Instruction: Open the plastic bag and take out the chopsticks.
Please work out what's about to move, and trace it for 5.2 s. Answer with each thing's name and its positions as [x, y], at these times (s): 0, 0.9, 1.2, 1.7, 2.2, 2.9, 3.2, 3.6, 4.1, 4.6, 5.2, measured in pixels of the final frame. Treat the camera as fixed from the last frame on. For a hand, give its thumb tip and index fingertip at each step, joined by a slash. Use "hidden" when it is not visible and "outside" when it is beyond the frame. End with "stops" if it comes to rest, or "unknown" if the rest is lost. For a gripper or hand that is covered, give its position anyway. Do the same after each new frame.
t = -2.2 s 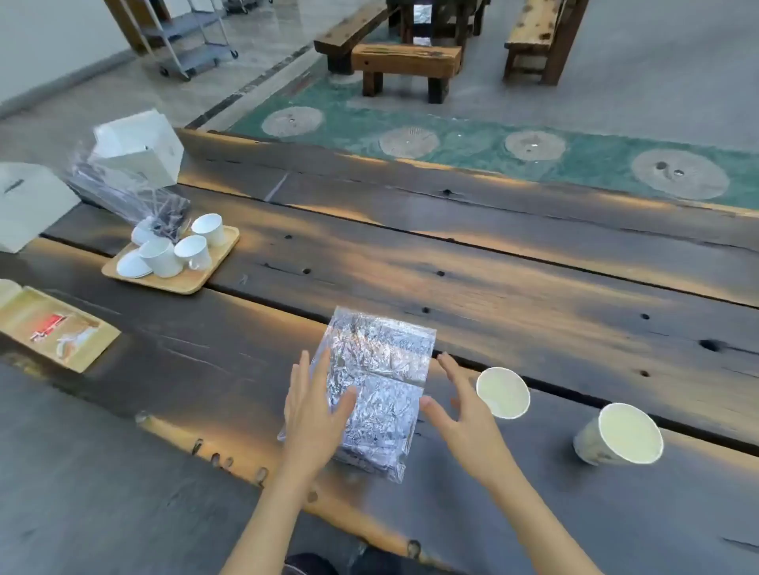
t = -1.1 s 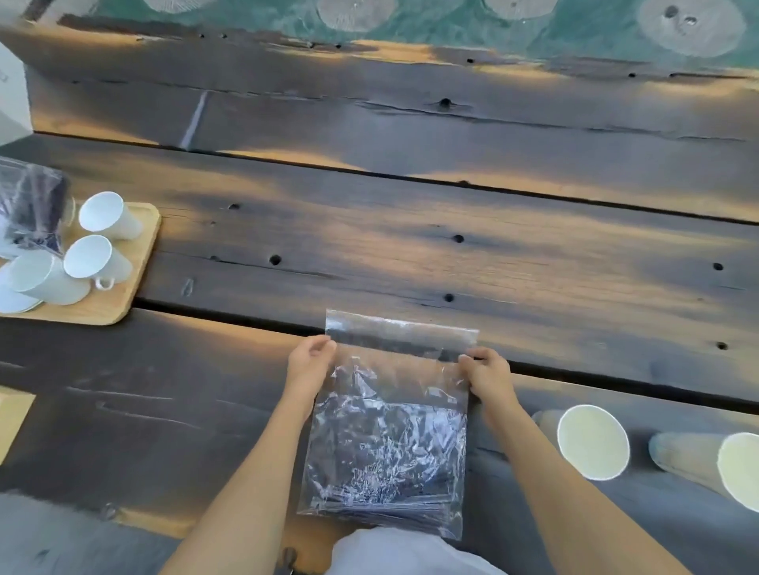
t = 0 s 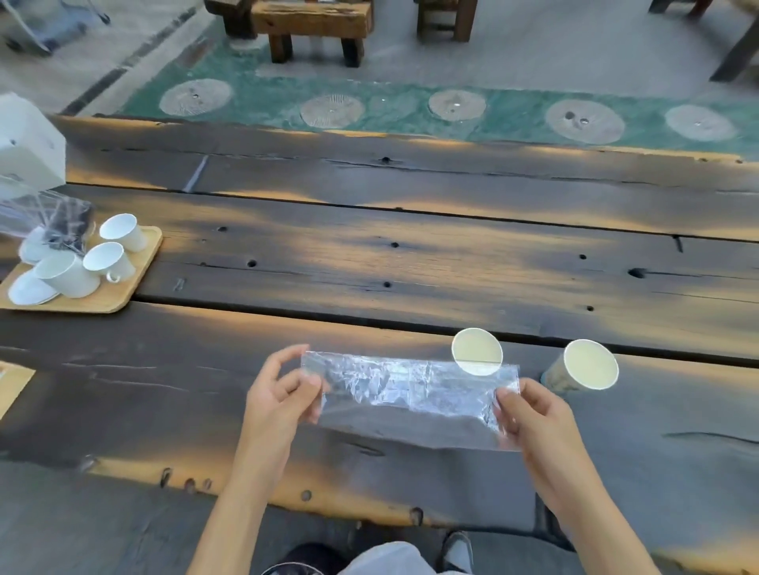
clear plastic bag: [412, 400] [530, 479] [527, 498] [512, 509] [500, 474] [495, 437] [491, 461] [479, 467] [469, 461] [517, 311] [500, 360]
bundle of bare black chopsticks: hidden hidden hidden hidden hidden hidden hidden hidden hidden [485, 474] [362, 409]
bundle of plastic-wrapped chopsticks: hidden hidden hidden hidden hidden hidden hidden hidden hidden [491, 481] [366, 415]
left hand: [318, 374]/[314, 353] [478, 431]/[480, 444] [475, 428]/[480, 419] [477, 448]/[470, 407] [458, 412]/[453, 424] [427, 385]/[424, 343] [443, 376]/[439, 383] [486, 388]/[480, 394] [449, 350]/[448, 353] [397, 397]/[422, 400] [378, 395]/[378, 402]
right hand: [496, 392]/[509, 414] [583, 463]/[578, 432] [481, 442]/[482, 437] [509, 415]/[516, 435] [613, 413]/[583, 383] [597, 414]/[580, 423] [598, 418]/[577, 429] [573, 422]/[564, 442] [578, 417]/[568, 442] [691, 376]/[680, 395] [734, 360]/[757, 276]

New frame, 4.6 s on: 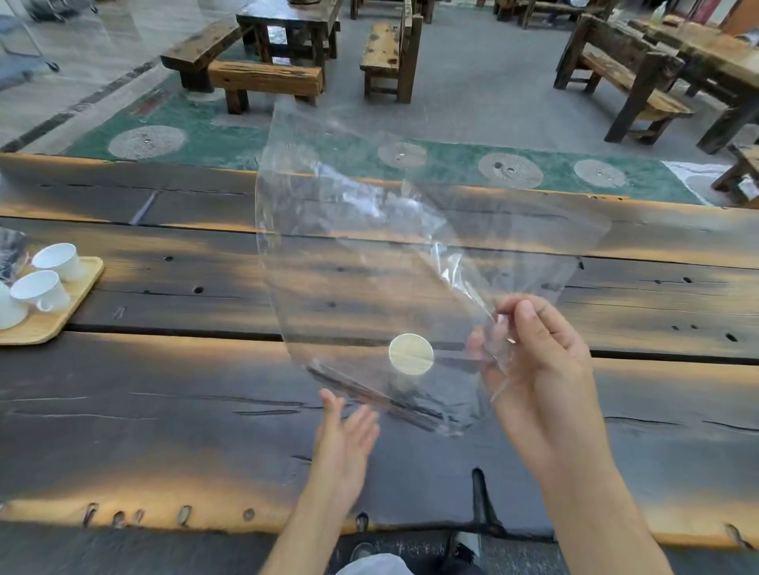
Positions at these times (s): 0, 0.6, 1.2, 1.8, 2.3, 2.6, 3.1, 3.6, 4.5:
clear plastic bag: [397, 273] [419, 347] [394, 365] [397, 374] [421, 390] [440, 407] [470, 445] [421, 474] [440, 471]
bundle of bare black chopsticks: [377, 401] [296, 396] [274, 398] [280, 400] [289, 396] [299, 396] [336, 413] [347, 428] [377, 423]
bundle of plastic-wrapped chopsticks: [382, 405] [299, 402] [279, 403] [285, 404] [294, 404] [302, 404] [330, 419] [341, 433] [375, 428]
left hand: [329, 384]/[355, 390] [312, 383]/[311, 389] [293, 385]/[290, 388] [304, 386]/[302, 389] [303, 383]/[307, 381] [312, 381]/[322, 375] [352, 392]/[364, 385] [344, 409]/[348, 405] [322, 401]/[326, 394]
right hand: [513, 308]/[500, 316] [553, 304]/[556, 243] [493, 312]/[488, 330] [504, 339]/[508, 350] [523, 332]/[497, 341] [510, 379]/[465, 365] [374, 419]/[360, 388] [354, 426]/[360, 420] [370, 395]/[366, 413]

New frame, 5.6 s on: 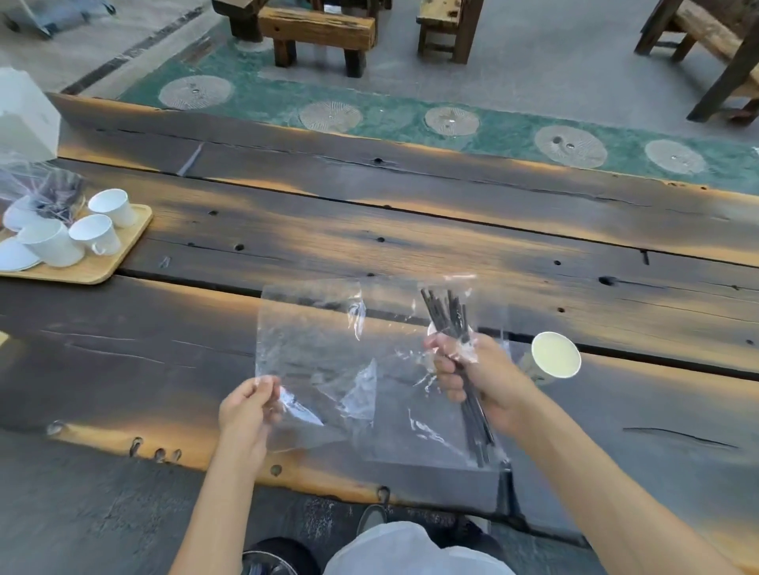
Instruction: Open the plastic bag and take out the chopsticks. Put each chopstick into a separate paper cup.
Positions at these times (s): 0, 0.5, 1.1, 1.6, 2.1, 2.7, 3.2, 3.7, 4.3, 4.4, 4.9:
clear plastic bag: [379, 373] [260, 328] [268, 343] stops
bundle of bare black chopsticks: [463, 373] [442, 336] [388, 405] [372, 403] [372, 403] [337, 385] [365, 399] [371, 393] [372, 391] [370, 390] [382, 388]
bundle of plastic-wrapped chopsticks: [466, 379] [445, 342] [392, 408] [397, 403] stops
left hand: [271, 381]/[280, 383] [238, 415]/[243, 412] [260, 417]/[261, 421] [321, 422]/[322, 417] [354, 412]/[337, 402] [342, 402]/[335, 413] [372, 412]/[357, 418] [372, 406]/[365, 410] [371, 404]/[366, 411] [373, 401]/[369, 412] [383, 395]/[392, 400]
right hand: [435, 340]/[426, 348] [428, 302]/[419, 306] [384, 390]/[381, 388] [398, 400]/[395, 391] [431, 426]/[418, 414] [394, 396]/[387, 402] [386, 399]/[390, 403] [398, 399]/[403, 400] [398, 403]/[403, 405] [399, 403]/[406, 405] [388, 380]/[400, 380]

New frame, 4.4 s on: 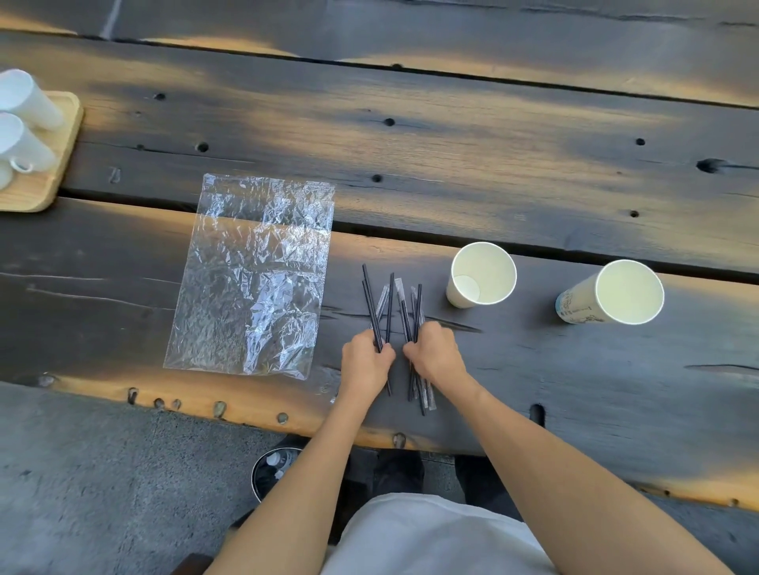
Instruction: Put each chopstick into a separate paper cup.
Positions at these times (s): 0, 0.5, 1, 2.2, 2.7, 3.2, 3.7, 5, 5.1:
bundle of bare black chopsticks: [381, 332] [393, 339] [404, 350] [448, 370] [464, 350] [562, 268] [517, 270] [503, 267] [503, 267]
bundle of plastic-wrapped chopsticks: [416, 344] [416, 344] [416, 344] [416, 344] [416, 344] [416, 344] [416, 344] [400, 373] [399, 373]
left hand: [384, 346]/[380, 358] [395, 347]/[406, 352] [402, 365]/[416, 379] [423, 404]/[436, 416] [429, 377]/[443, 396] [386, 355]/[400, 360] [372, 359]/[384, 360] [395, 361]/[399, 356] [398, 363]/[401, 362]
right hand: [415, 346]/[424, 351] [400, 333]/[414, 336] [393, 350]/[408, 359] [494, 296]/[474, 313] [471, 337]/[479, 344] [587, 253]/[586, 257] [548, 244]/[542, 245] [397, 350]/[393, 359] [398, 356]/[397, 363]

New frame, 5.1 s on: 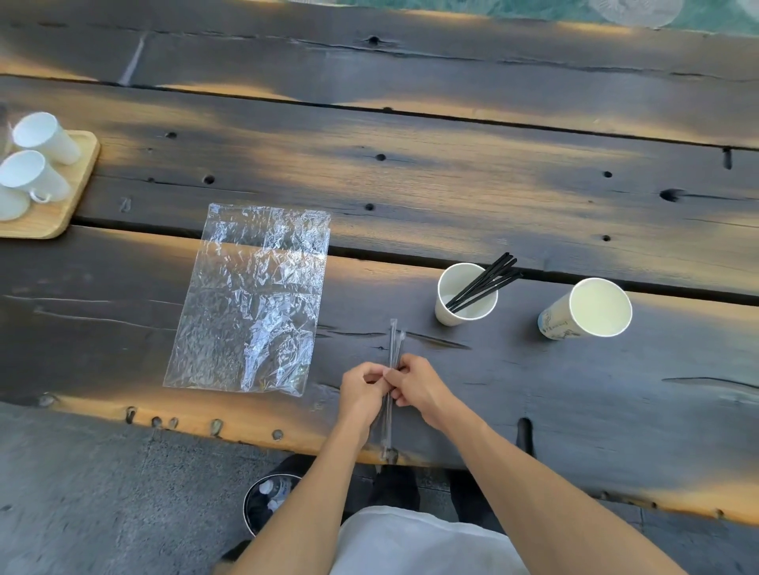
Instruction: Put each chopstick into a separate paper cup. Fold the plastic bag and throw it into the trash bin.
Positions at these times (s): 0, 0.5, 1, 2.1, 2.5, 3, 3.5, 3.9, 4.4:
clear plastic bag: [253, 299] [253, 299] [253, 299] [253, 299] [253, 300] [297, 330] [323, 340] [352, 336] [351, 342]
bundle of plastic-wrapped chopsticks: [391, 389] [435, 397] [604, 375] [616, 303] [627, 305] stops
left hand: [389, 379]/[393, 377] [409, 384]/[397, 366] [472, 395]/[449, 330] [470, 401]/[460, 339] [345, 371]/[336, 345] [367, 404]/[356, 379] [389, 430]/[387, 400] [322, 438]/[323, 428] [277, 376]/[273, 362]
right hand: [389, 372]/[388, 378] [440, 385]/[441, 384] [627, 364]/[629, 371] [695, 286]/[730, 275] [505, 337]/[496, 329] [429, 397]/[424, 388] [414, 406]/[423, 416] [445, 414]/[449, 425] [409, 373]/[402, 368]

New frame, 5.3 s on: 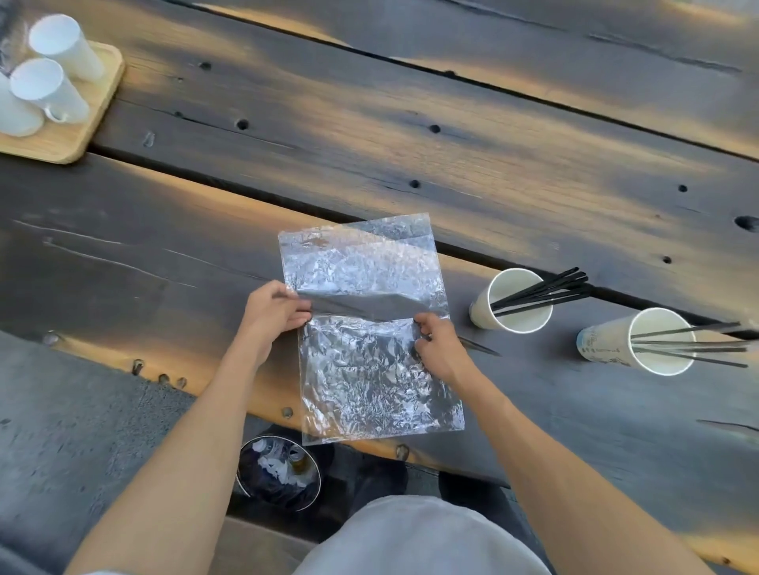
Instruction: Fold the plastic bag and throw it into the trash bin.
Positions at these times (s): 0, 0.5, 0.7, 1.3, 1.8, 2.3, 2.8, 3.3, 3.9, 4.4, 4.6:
clear plastic bag: [370, 326] [357, 349] [352, 356] [362, 394] [361, 394] [368, 392] [367, 387] [366, 385] [368, 386] [369, 373] [369, 373]
left hand: [296, 303]/[297, 301] [288, 342]/[299, 326] [279, 352]/[288, 333] [268, 365]/[280, 362] [291, 392]/[272, 370] [291, 397]/[278, 375] [293, 388]/[283, 374] [292, 384]/[287, 373] [328, 397]/[331, 395] [340, 421]/[349, 419] [319, 421]/[326, 425]
right hand: [421, 343]/[414, 319] [431, 333]/[457, 308] [429, 304]/[422, 311] [430, 329]/[425, 357] [435, 374]/[446, 363] [444, 392]/[451, 394] [443, 384]/[453, 397] [440, 382]/[452, 392] [407, 389]/[409, 406] [425, 403]/[419, 418] [440, 403]/[431, 417]

